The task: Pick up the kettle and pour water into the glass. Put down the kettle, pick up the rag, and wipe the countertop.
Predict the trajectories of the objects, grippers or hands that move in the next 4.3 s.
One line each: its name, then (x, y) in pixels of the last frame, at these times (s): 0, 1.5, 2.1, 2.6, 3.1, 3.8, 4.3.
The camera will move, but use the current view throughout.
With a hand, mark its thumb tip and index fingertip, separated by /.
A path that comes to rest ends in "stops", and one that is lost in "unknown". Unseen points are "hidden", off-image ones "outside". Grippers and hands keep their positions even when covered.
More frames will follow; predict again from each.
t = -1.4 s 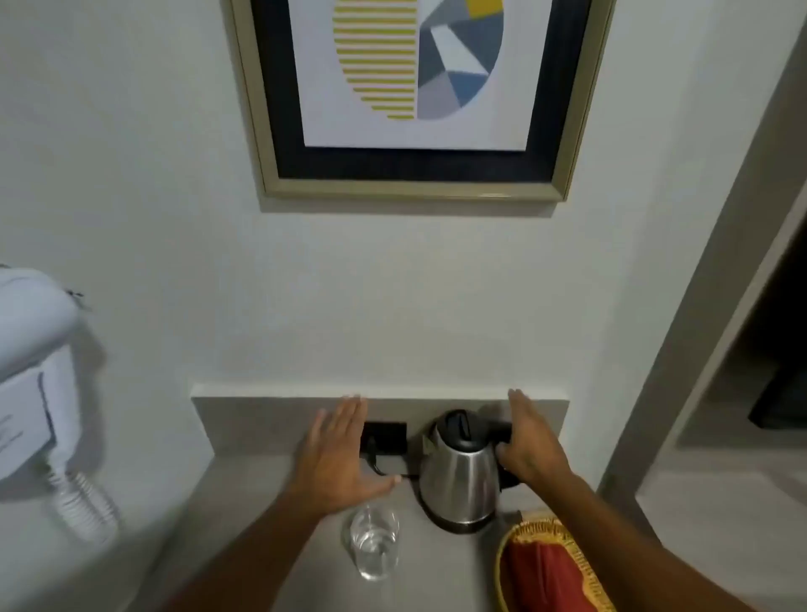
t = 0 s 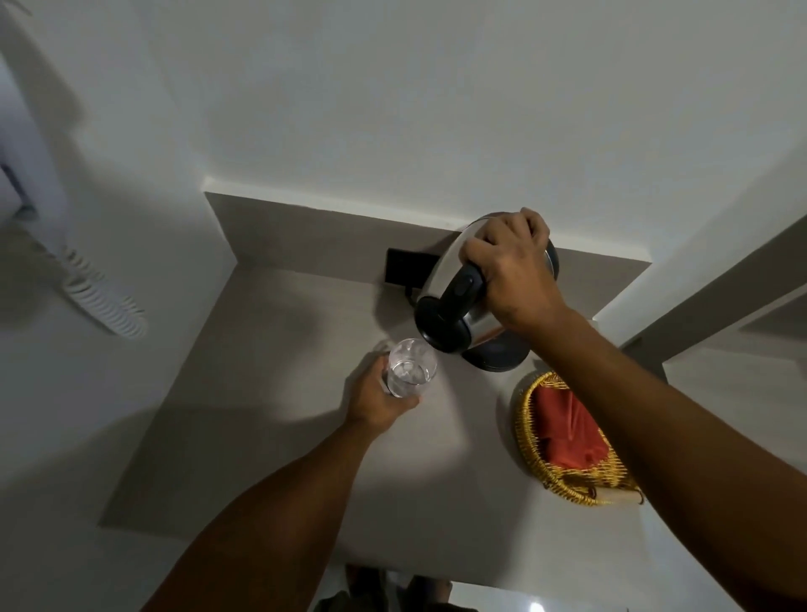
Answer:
stainless steel electric kettle: (477, 285) (492, 279) (498, 309) (504, 310) (511, 310) stops
clear drinking glass: (409, 367) (411, 368) (411, 367) (412, 366) (413, 369) (415, 366) (340, 384)
red rag: (567, 428) (567, 428) (567, 428) (567, 428) (567, 428) (549, 385) (410, 366)
left hand: (419, 403)/(398, 360) (420, 405)/(396, 356) (424, 405)/(405, 352) (420, 405)/(409, 362) (419, 407)/(410, 362) (433, 399)/(413, 351) (361, 412)/(349, 364)
right hand: (468, 268)/(468, 261) (486, 248)/(486, 248) (546, 271)/(544, 264) (560, 298)/(567, 279) (569, 329)/(596, 315) (553, 369)/(566, 366) (381, 367)/(394, 353)

